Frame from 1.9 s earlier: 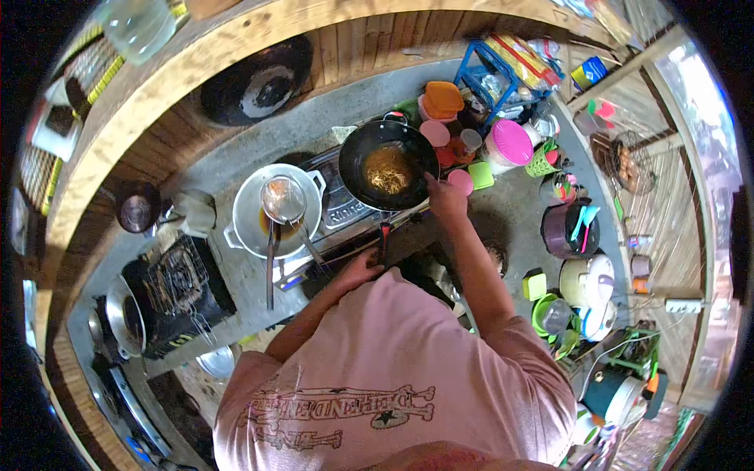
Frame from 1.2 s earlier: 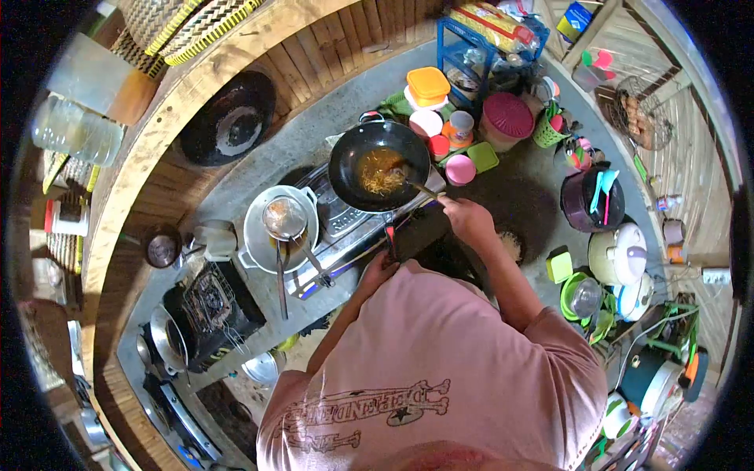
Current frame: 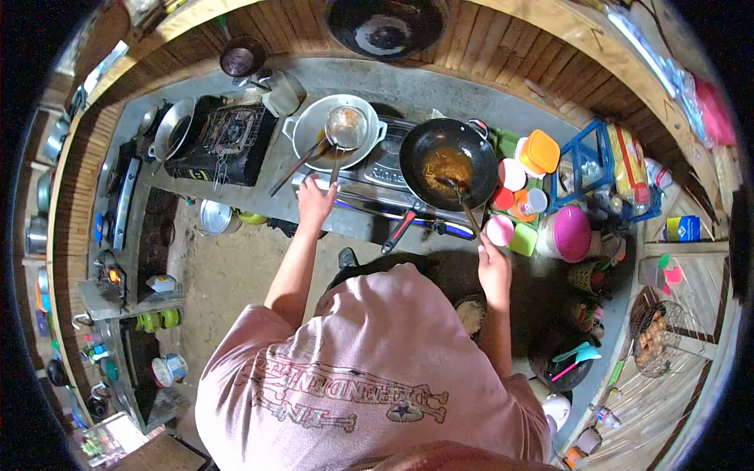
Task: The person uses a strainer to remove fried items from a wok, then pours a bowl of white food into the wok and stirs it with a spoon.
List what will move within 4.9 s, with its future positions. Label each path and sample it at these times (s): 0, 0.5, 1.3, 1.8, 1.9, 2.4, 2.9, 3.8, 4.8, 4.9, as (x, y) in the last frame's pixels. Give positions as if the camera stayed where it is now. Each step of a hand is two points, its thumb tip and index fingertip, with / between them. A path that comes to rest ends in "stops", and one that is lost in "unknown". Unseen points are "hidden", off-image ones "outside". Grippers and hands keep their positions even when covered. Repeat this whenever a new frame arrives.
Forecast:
metal mesh strainer: (345, 130) (329, 120) (332, 117) (427, 126) (445, 134) (482, 151) (459, 150) (443, 163) (466, 146) (447, 148)
long metal spoon: (464, 207) (414, 157) (351, 160) stops
left hand: (331, 181)/(314, 174) (313, 182)/(316, 191) (302, 191)/(305, 196) (364, 205)/(365, 204) (380, 217)/(382, 213) (406, 237)/(402, 241) (402, 228)/(402, 237) stops
right hand: (483, 244)/(484, 231) (430, 202)/(435, 188) (350, 183)/(359, 164) (365, 190)/(363, 189) (386, 196)/(382, 197) (509, 206)/(510, 204) (512, 193)/(509, 185) (501, 185)/(497, 178) (516, 167)/(512, 161) (504, 164)/(498, 157)

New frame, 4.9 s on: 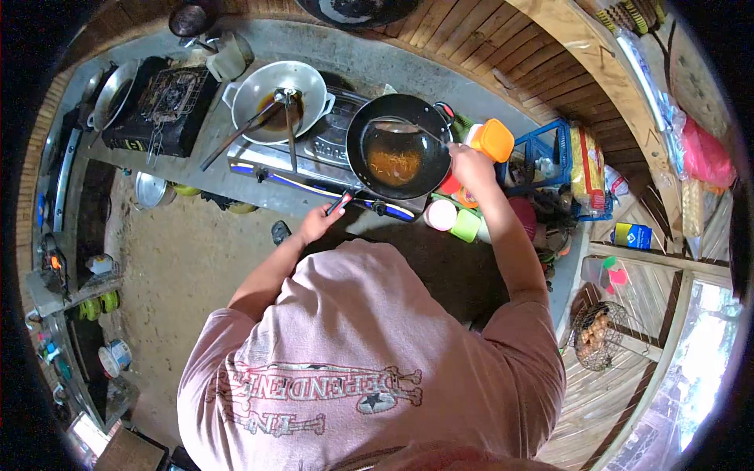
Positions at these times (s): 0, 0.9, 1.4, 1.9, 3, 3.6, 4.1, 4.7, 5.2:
metal mesh strainer: (397, 127) (397, 161) (401, 144) (423, 141) (378, 150) (434, 132) (392, 162) (415, 128) (427, 144)
left hand: (342, 209)/(337, 213) (344, 208)/(333, 212) (335, 213)/(326, 221) (333, 212)/(325, 221) (339, 213)/(328, 220) (335, 213)/(326, 221) (336, 211)/(326, 219) (335, 215)/(326, 225) (336, 216)/(327, 225)
right hand: (459, 153)/(454, 145) (460, 170)/(462, 172) (462, 180)/(461, 182) (487, 153)/(490, 153) (441, 176)/(439, 180) (485, 124)/(485, 126) (457, 167)/(459, 168) (480, 149)/(480, 148) (474, 134)/(475, 137)

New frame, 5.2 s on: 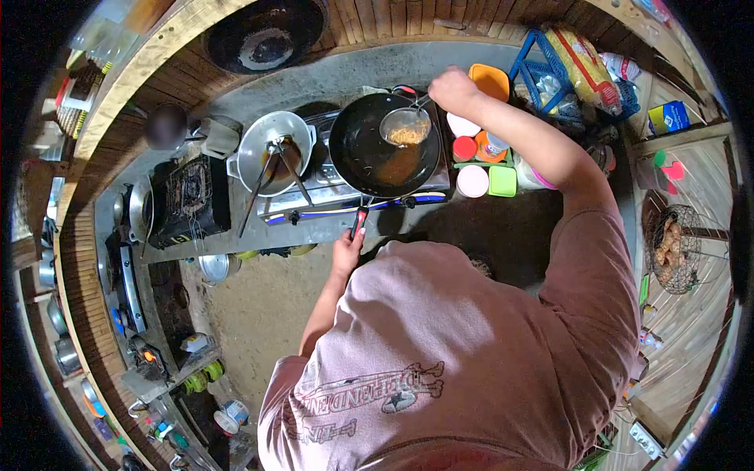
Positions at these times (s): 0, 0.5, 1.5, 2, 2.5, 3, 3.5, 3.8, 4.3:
metal mesh strainer: (405, 126) (367, 158) (391, 103) (393, 111) (389, 80) (374, 96) (383, 91) (382, 101) (388, 125)
black wok with red handle: (384, 146) (380, 144) (377, 145) (367, 146) (365, 141) (358, 141) stops
right hand: (443, 93)/(446, 95) (429, 152)/(436, 154) (458, 156)/(458, 149) (436, 178)/(440, 168) (415, 180)/(421, 168) (399, 185)/(406, 173) (405, 187)/(415, 169) (404, 187)/(416, 173) (407, 195)/(411, 186)

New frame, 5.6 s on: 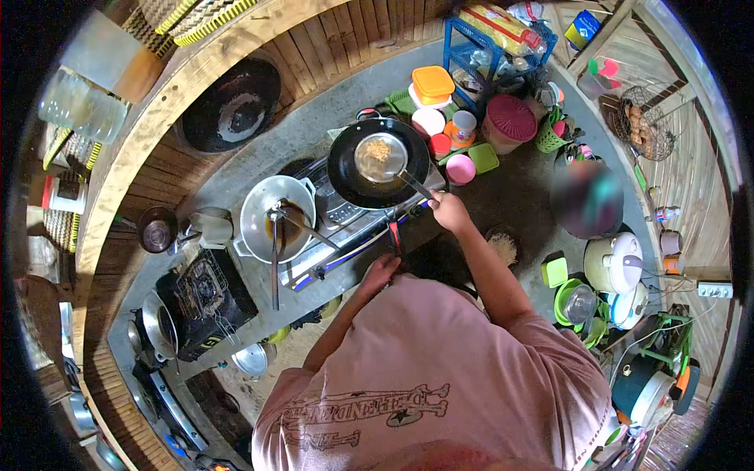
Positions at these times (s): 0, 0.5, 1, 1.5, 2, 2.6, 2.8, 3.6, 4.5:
metal mesh strainer: (382, 158) (382, 165) (384, 166) (375, 111) (375, 125) (365, 107) (374, 132) (386, 157) (384, 156)
left hand: (396, 256)/(392, 252) (406, 257)/(408, 256) (409, 252)/(411, 250) (409, 248)/(411, 248) (408, 246)/(411, 248) (408, 245)/(412, 247) (410, 244)/(413, 246) (408, 241)/(412, 249) (405, 241)/(407, 247)
right hand: (431, 198)/(433, 188) (438, 198)/(435, 187) (440, 195)/(437, 185) (455, 153)/(449, 140) (446, 163)/(442, 150) (447, 149)/(441, 136) (443, 163)/(437, 151) (443, 178)/(439, 170) (441, 179)/(437, 173)

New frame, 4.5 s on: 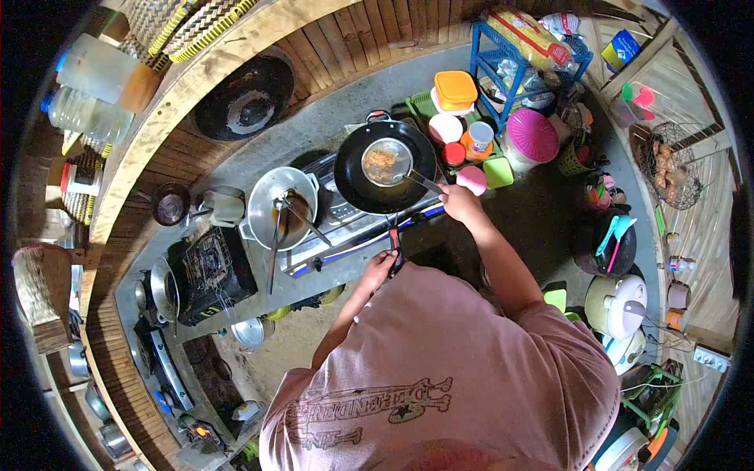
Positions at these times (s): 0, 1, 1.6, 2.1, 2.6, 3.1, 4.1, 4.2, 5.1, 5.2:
metal mesh strainer: (388, 162) (366, 125) (358, 125) (342, 89) (378, 147) (384, 154) (364, 122) (352, 100) (377, 137) (377, 138)
right hand: (442, 193)/(440, 185) (444, 172)/(441, 157) (437, 170)/(433, 154) (443, 140)/(438, 122) (441, 181)/(437, 169) (439, 188)/(438, 177) (441, 165)/(437, 151) (449, 151)/(443, 135) (442, 176)/(441, 163) (443, 177)/(441, 164)

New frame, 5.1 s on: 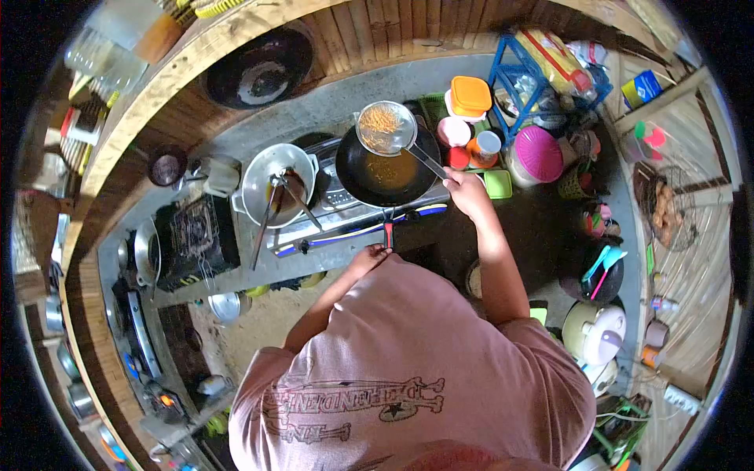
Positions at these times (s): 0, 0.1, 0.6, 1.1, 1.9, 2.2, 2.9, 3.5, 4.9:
metal mesh strainer: (386, 128) (386, 130) (394, 131) (393, 130) (384, 147) (373, 147) (272, 172) stops
long metal spoon: (300, 204) (300, 204) (300, 204) (300, 204) (295, 204) (292, 198) (241, 220) (251, 212) (360, 189)
left hand: (387, 248)/(386, 249) (392, 249)/(390, 251) (405, 243)/(402, 245) (407, 240)/(406, 244) (318, 222)/(313, 220) (312, 217)/(317, 220) (269, 251)/(273, 249) (274, 248)/(278, 247) (351, 221)/(358, 222)
right hand: (445, 178)/(446, 165) (445, 179)/(445, 166) (451, 173)/(450, 163) (457, 173)/(454, 162) (443, 197)/(439, 185) (431, 198)/(431, 188) (314, 204)/(317, 193) (316, 219)/(323, 197) (423, 273)/(427, 266)

